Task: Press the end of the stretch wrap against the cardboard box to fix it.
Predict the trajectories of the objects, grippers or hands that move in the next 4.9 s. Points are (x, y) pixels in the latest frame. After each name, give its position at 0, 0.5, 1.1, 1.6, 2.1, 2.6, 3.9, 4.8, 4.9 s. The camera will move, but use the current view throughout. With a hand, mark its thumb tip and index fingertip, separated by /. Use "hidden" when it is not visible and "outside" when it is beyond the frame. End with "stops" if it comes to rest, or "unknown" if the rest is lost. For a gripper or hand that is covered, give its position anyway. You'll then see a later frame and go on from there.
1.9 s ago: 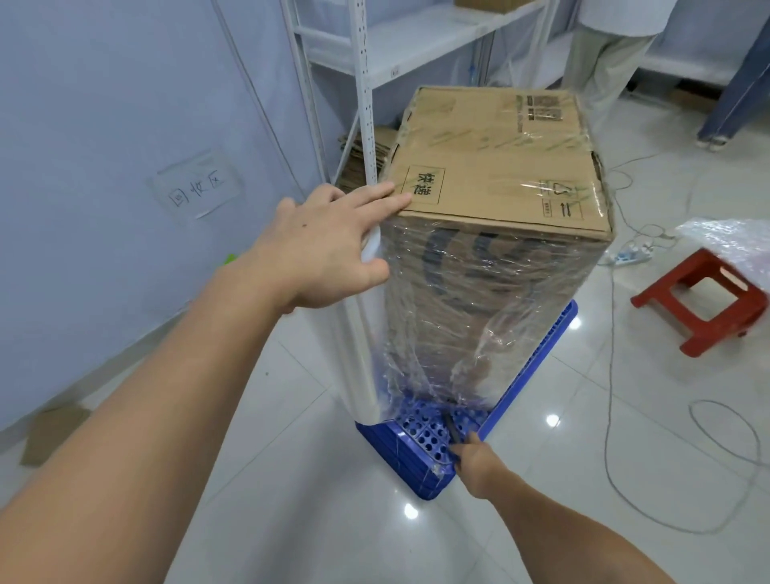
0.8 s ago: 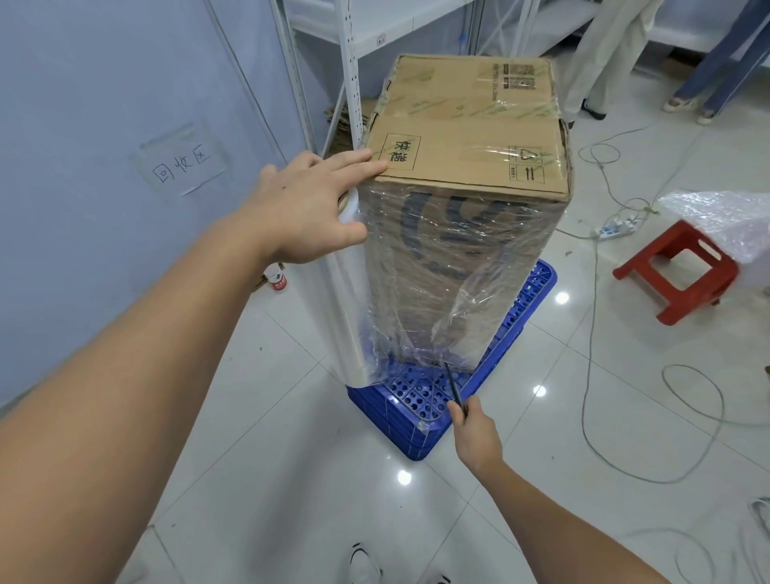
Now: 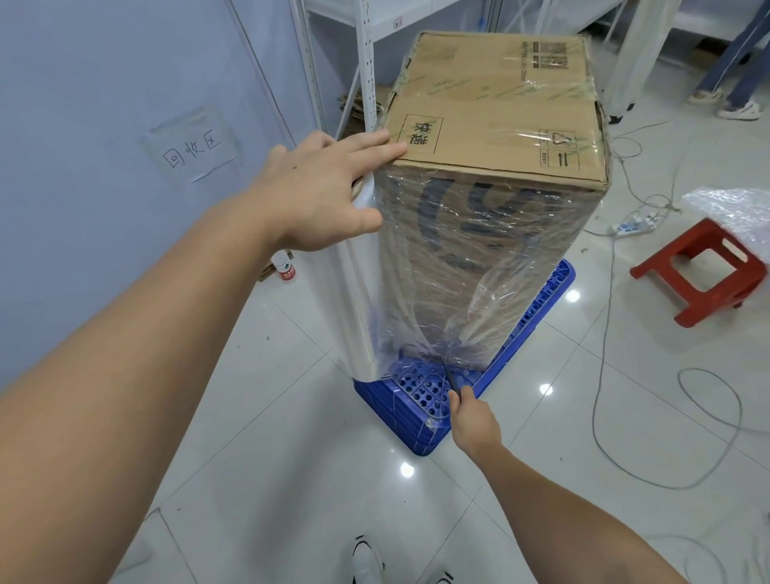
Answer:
black utility knife: (454, 382) (447, 387) (448, 381) (441, 378) (449, 392) (462, 418) (444, 411) (427, 391) (426, 390)
right hand: (455, 389)/(461, 406) (448, 398)/(454, 408) (449, 390)/(455, 405) (443, 390)/(447, 394) (453, 407)/(459, 408) (464, 425)/(471, 439) (449, 424)/(450, 426) (431, 415)/(443, 381) (430, 413)/(435, 384)

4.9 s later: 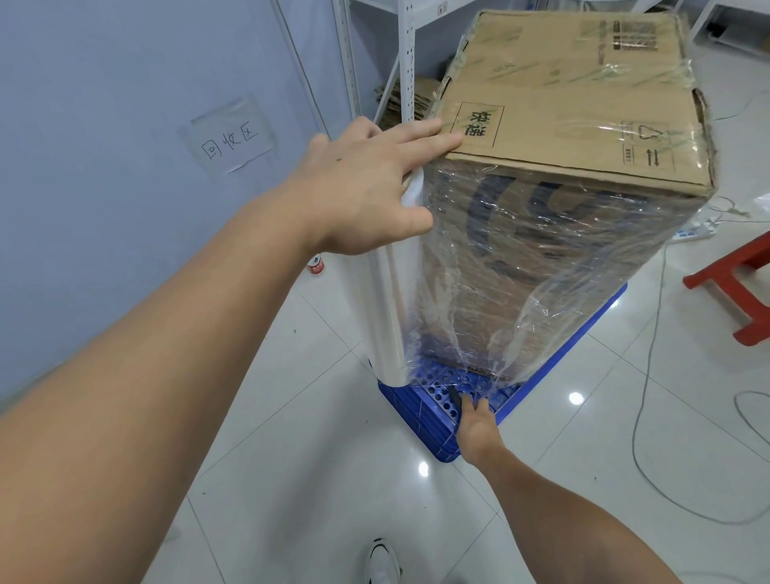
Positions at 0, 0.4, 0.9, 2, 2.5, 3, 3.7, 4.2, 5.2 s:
film-wrapped cardboard box: (558, 187) (558, 187) (558, 187) (533, 194) (523, 183) (527, 173) (567, 170) (566, 174) (553, 169)
roll of stretch wrap: (386, 289) (385, 292) (387, 300) (367, 269) (374, 218) (383, 216) (397, 223) (400, 222) (398, 212)
left hand: (426, 206)/(463, 120) (426, 207)/(461, 120) (431, 211)/(463, 123) (373, 208)/(376, 133) (381, 171)/(408, 98) (399, 159)/(431, 86) (426, 159)/(438, 59) (436, 150)/(442, 56) (556, 174)/(533, 166)
right hand: (461, 426)/(467, 394) (458, 409)/(459, 383) (550, 319)/(539, 267) (537, 220)/(550, 139) (542, 210)/(556, 130) (561, 199)/(572, 125) (604, 198)/(607, 115) (600, 203)/(606, 119) (599, 210)/(605, 110)

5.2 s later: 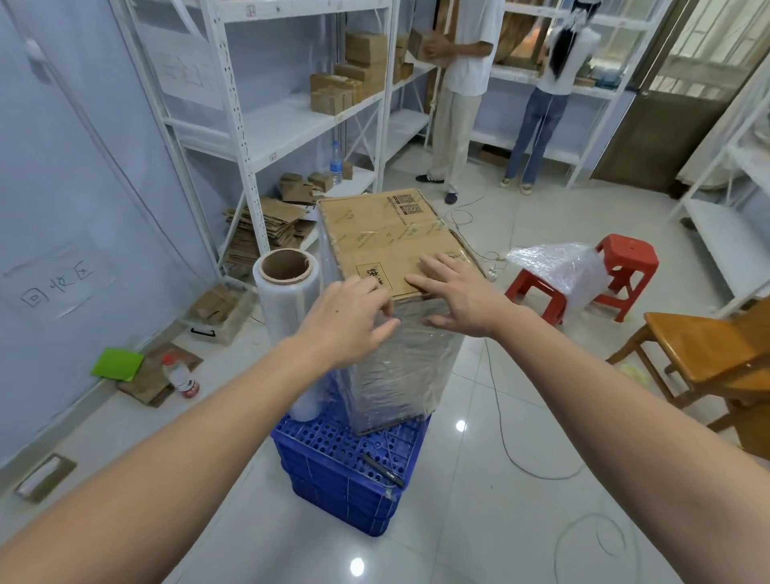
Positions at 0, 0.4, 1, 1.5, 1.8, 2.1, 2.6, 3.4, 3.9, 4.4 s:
film-wrapped cardboard box: (395, 301) (410, 299) (418, 298) stops
left hand: (399, 317)/(387, 313) (445, 352)/(426, 336) (461, 339)/(442, 334) (444, 344)/(442, 340) (437, 342)/(436, 343) (467, 335)/(453, 332) (444, 325)/(442, 323) (456, 328)/(457, 334) (465, 327)/(442, 322) (453, 322)/(450, 325)
right hand: (424, 319)/(410, 269) (458, 334)/(440, 265) (461, 331)/(442, 267) (471, 334)/(446, 267) (470, 329)/(448, 267) (469, 328)/(447, 269) (474, 332)/(447, 271) (470, 321)/(446, 272) (468, 322)/(445, 273) (464, 317)/(444, 273)

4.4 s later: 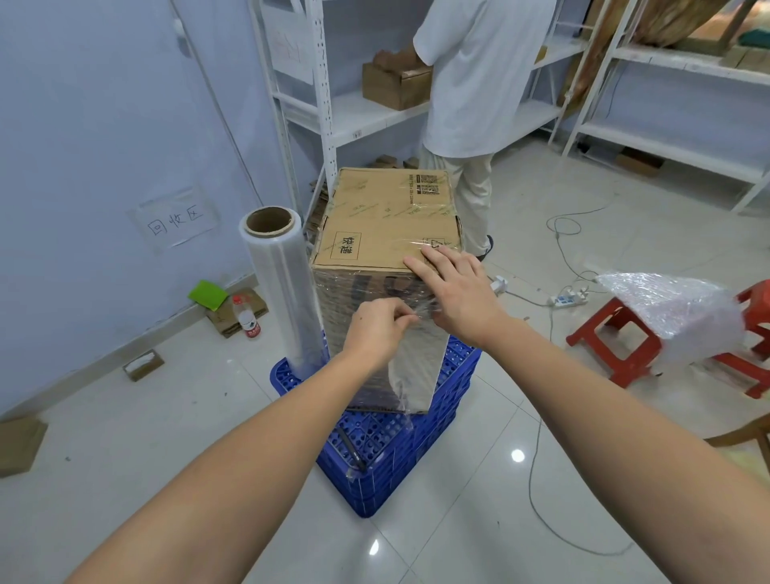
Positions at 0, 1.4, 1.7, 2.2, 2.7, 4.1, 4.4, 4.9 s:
left hand: (414, 313)/(413, 315) (398, 351)/(404, 333) (384, 331)/(392, 325) (415, 329)/(413, 326) (419, 308)/(425, 311) (442, 310)/(438, 313) (422, 317)/(429, 314) (409, 314)/(415, 306)
right hand: (431, 311)/(412, 257) (441, 315)/(416, 255) (437, 312)/(416, 255) (438, 315)/(418, 254) (433, 322)/(418, 253) (448, 294)/(430, 250) (449, 308)/(426, 254) (448, 308)/(425, 255)

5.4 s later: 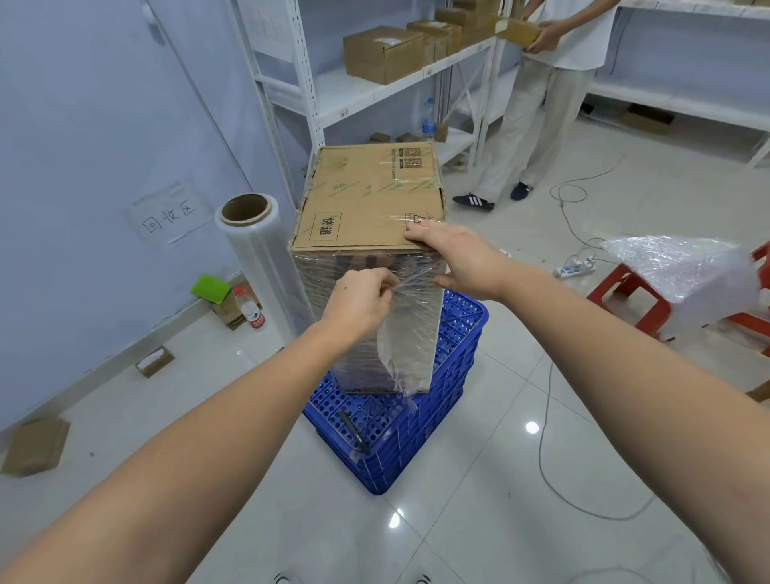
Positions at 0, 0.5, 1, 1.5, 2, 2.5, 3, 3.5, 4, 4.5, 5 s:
left hand: (386, 287)/(395, 279) (376, 275)/(389, 268) (428, 286)/(424, 284) (424, 293)/(423, 283) (400, 308)/(398, 302) (388, 323)/(389, 308) (377, 326)/(386, 314) (379, 320)/(377, 327) (369, 341)/(373, 325) (374, 331)/(372, 330) (374, 324)/(371, 328)
right hand: (435, 282)/(408, 228) (434, 282)/(410, 227) (430, 280)/(408, 229) (421, 280)/(408, 229) (426, 280)/(407, 229) (427, 279)/(409, 227) (427, 281)/(409, 229) (428, 283)/(408, 229) (433, 283)/(407, 229) (372, 361)/(394, 358) (374, 350)/(383, 365)

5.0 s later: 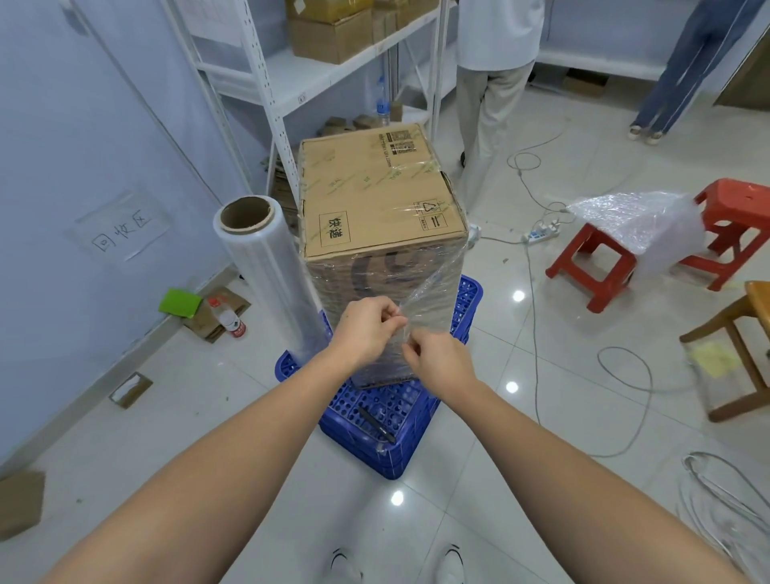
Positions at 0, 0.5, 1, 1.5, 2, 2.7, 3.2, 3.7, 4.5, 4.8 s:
left hand: (403, 317)/(401, 321) (404, 313)/(394, 324) (399, 307)/(385, 333) (404, 316)/(405, 323) (415, 307)/(415, 299) (400, 284)/(402, 283) (419, 289)/(423, 282) (426, 287)/(432, 295) (417, 282)/(416, 294) (428, 299)/(419, 282)
right hand: (406, 343)/(418, 357) (412, 350)/(426, 363) (435, 305)/(415, 215) (432, 293)/(418, 219) (412, 299)/(417, 219) (424, 289)/(421, 216) (435, 288)/(418, 221) (435, 285)/(418, 222) (432, 289)/(419, 222) (417, 287)/(415, 223)

